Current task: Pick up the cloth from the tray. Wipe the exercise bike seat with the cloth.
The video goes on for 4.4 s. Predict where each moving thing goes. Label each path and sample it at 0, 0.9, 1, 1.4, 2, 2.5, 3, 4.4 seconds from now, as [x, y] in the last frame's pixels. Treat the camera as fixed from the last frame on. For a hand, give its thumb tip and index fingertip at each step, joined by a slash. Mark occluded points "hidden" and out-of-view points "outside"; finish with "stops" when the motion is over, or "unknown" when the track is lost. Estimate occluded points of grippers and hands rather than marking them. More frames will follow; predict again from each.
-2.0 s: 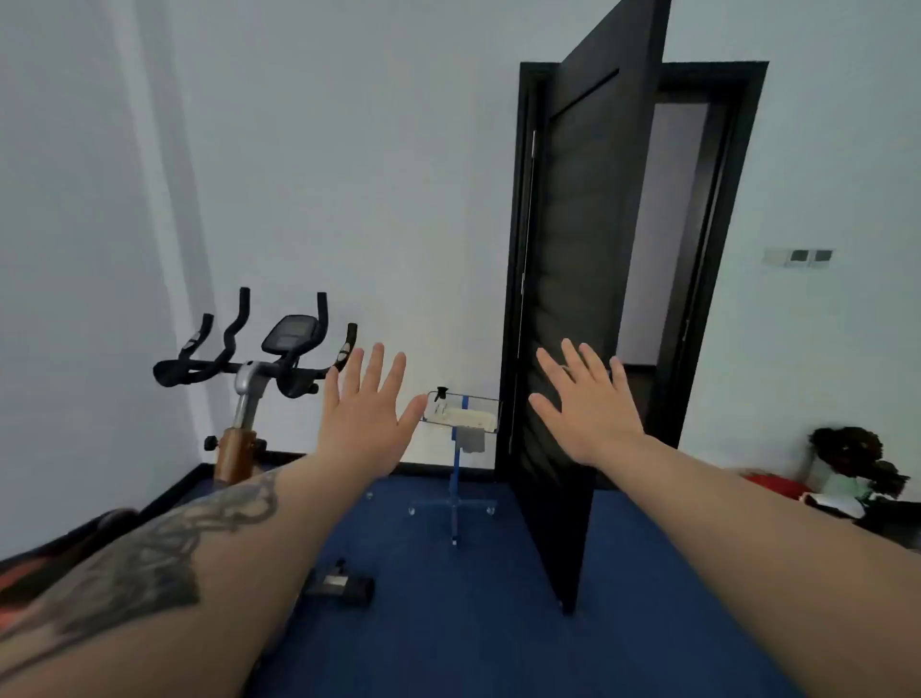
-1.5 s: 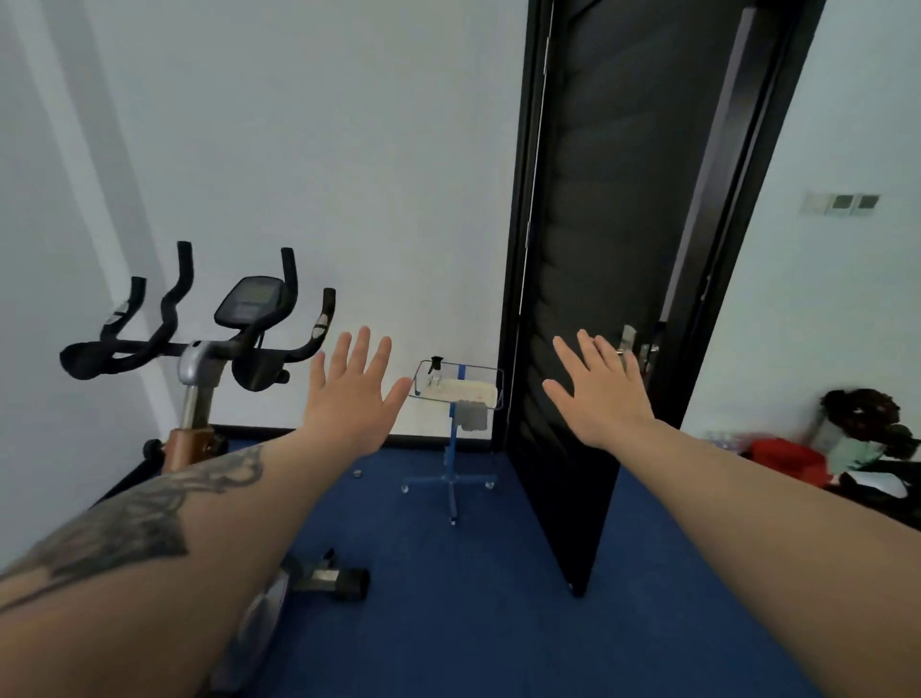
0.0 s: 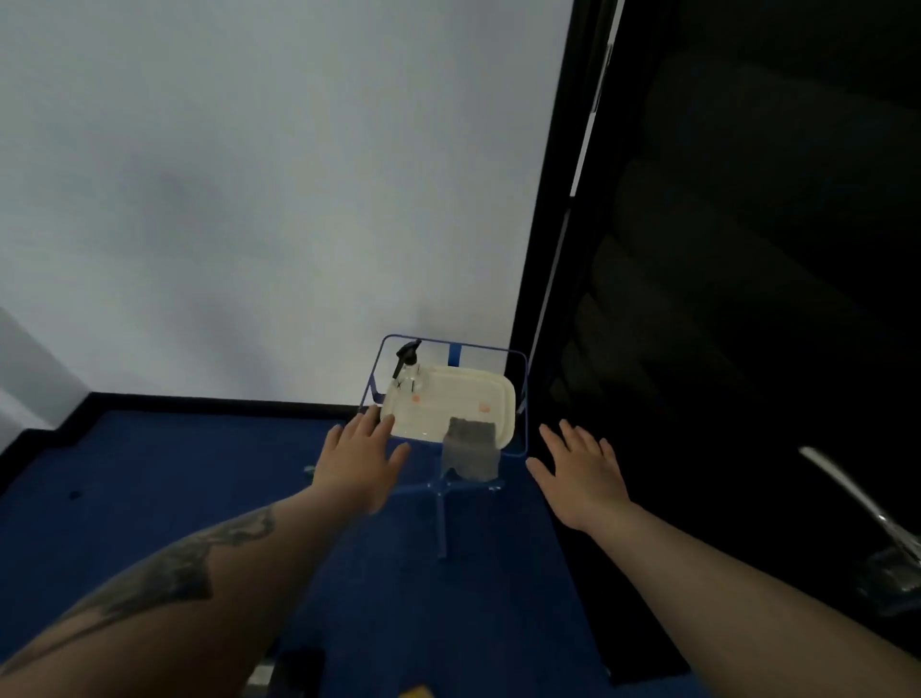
gray cleaning cloth: [471, 449] [471, 449] [471, 449] [469, 447] [439, 425] [299, 455] outside hidden
left hand: [406, 438]/[389, 404] [450, 436]/[439, 418] [445, 442]/[436, 425] [441, 443]/[432, 426] [402, 398]/[387, 382] [217, 493]/[178, 492] outside unknown
right hand: [529, 452]/[546, 417] [469, 454]/[468, 431] [471, 457]/[468, 438] [471, 447]/[471, 450] [444, 397]/[445, 402] [300, 429]/[294, 430] outside unknown

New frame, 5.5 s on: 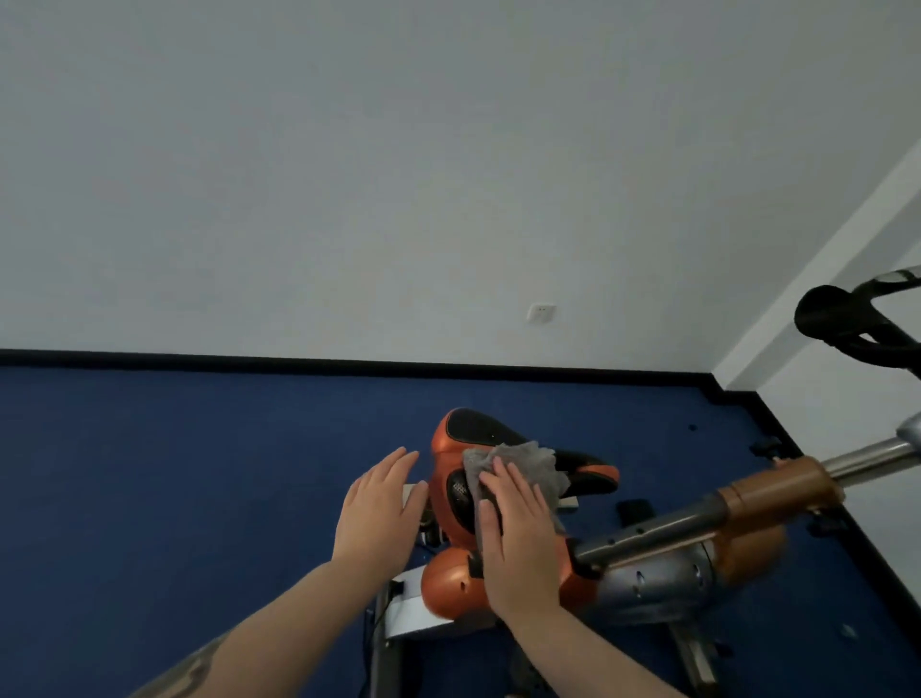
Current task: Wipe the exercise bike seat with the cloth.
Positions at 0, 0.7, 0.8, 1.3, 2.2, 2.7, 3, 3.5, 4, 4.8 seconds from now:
gray cleaning cloth: [518, 475] [509, 462] [538, 465] [588, 462] [530, 452] [463, 425] [446, 441] [427, 452] [483, 426] [559, 455]
left hand: [422, 477]/[414, 443] [469, 470]/[461, 433] [481, 470]/[467, 430] [491, 473]/[462, 430] [494, 476]/[448, 438] [482, 487]/[434, 450] [484, 497]/[436, 461] [486, 505]/[444, 476] [486, 492]/[454, 423] [492, 487]/[471, 427]
right hand: [487, 497]/[481, 466] [470, 510]/[468, 457] [508, 504]/[506, 454] [560, 471]/[554, 436] [522, 457]/[514, 415] [477, 452]/[447, 421] [437, 439]/[425, 438] [426, 458]/[421, 466] [481, 416]/[474, 407] [563, 434]/[564, 453]

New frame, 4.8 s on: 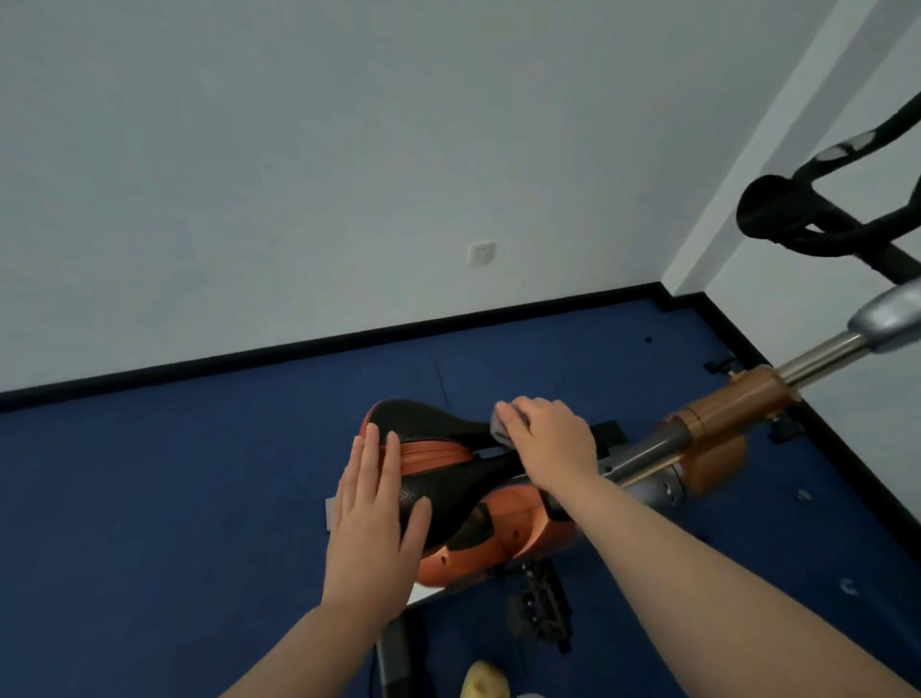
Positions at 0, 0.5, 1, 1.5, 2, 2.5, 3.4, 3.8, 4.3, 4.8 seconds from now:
gray cleaning cloth: [505, 427] [540, 437] [424, 490] [429, 476] [431, 496] [502, 471] [525, 421] [389, 411] [340, 448] [359, 433]
left hand: [425, 495]/[389, 429] [401, 480]/[418, 423] [365, 446]/[400, 418] [363, 442]/[402, 420] [367, 449]/[407, 417] [405, 436]/[425, 401] [383, 451]/[348, 414] [386, 491]/[345, 449] [389, 511]/[344, 489] [391, 502]/[350, 478]
right hand: [504, 404]/[511, 422] [529, 435]/[577, 425] [360, 494]/[435, 474] [357, 487]/[421, 461] [370, 487]/[445, 487] [476, 447]/[537, 467] [446, 399]/[451, 409] [384, 395]/[365, 409] [354, 468]/[359, 483] [348, 418]/[358, 444]

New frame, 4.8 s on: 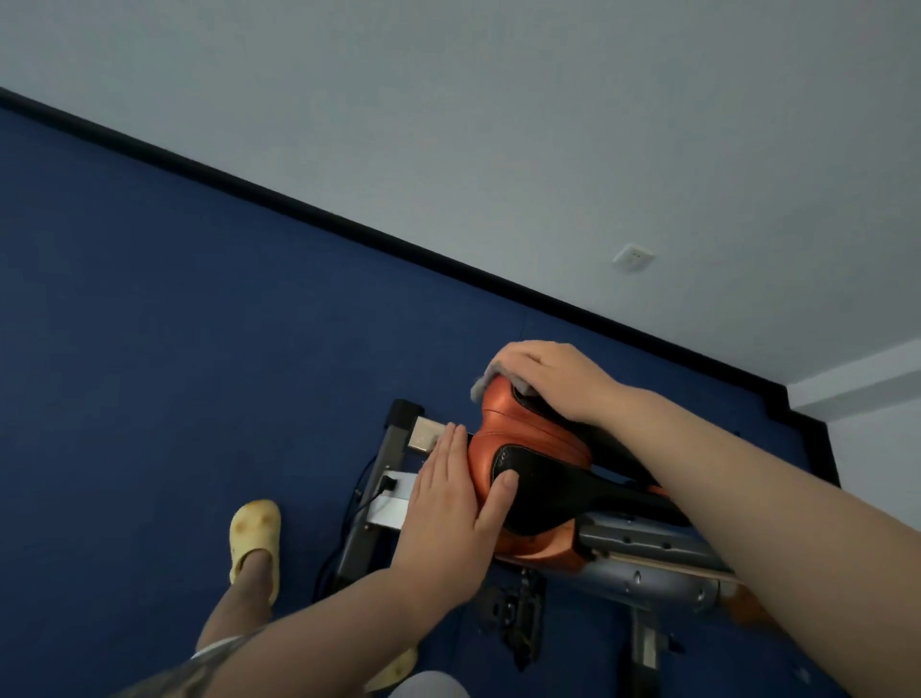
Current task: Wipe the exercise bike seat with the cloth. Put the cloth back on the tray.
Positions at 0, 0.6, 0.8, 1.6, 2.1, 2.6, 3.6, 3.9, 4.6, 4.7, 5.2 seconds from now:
gray cleaning cloth: [495, 379] [590, 426] [619, 464] [543, 482] [571, 480] [545, 501] hidden hidden hidden hidden outside
left hand: [511, 471]/[465, 416] [530, 479]/[529, 359] [528, 456]/[569, 377] [524, 388]/[565, 385] [518, 390]/[563, 380] [548, 425]/[578, 396] unknown
right hand: [496, 359]/[486, 388] [598, 407]/[583, 394] [646, 447]/[625, 458] [483, 434]/[543, 441] [530, 461]/[588, 476] [501, 517]/[540, 502] unknown

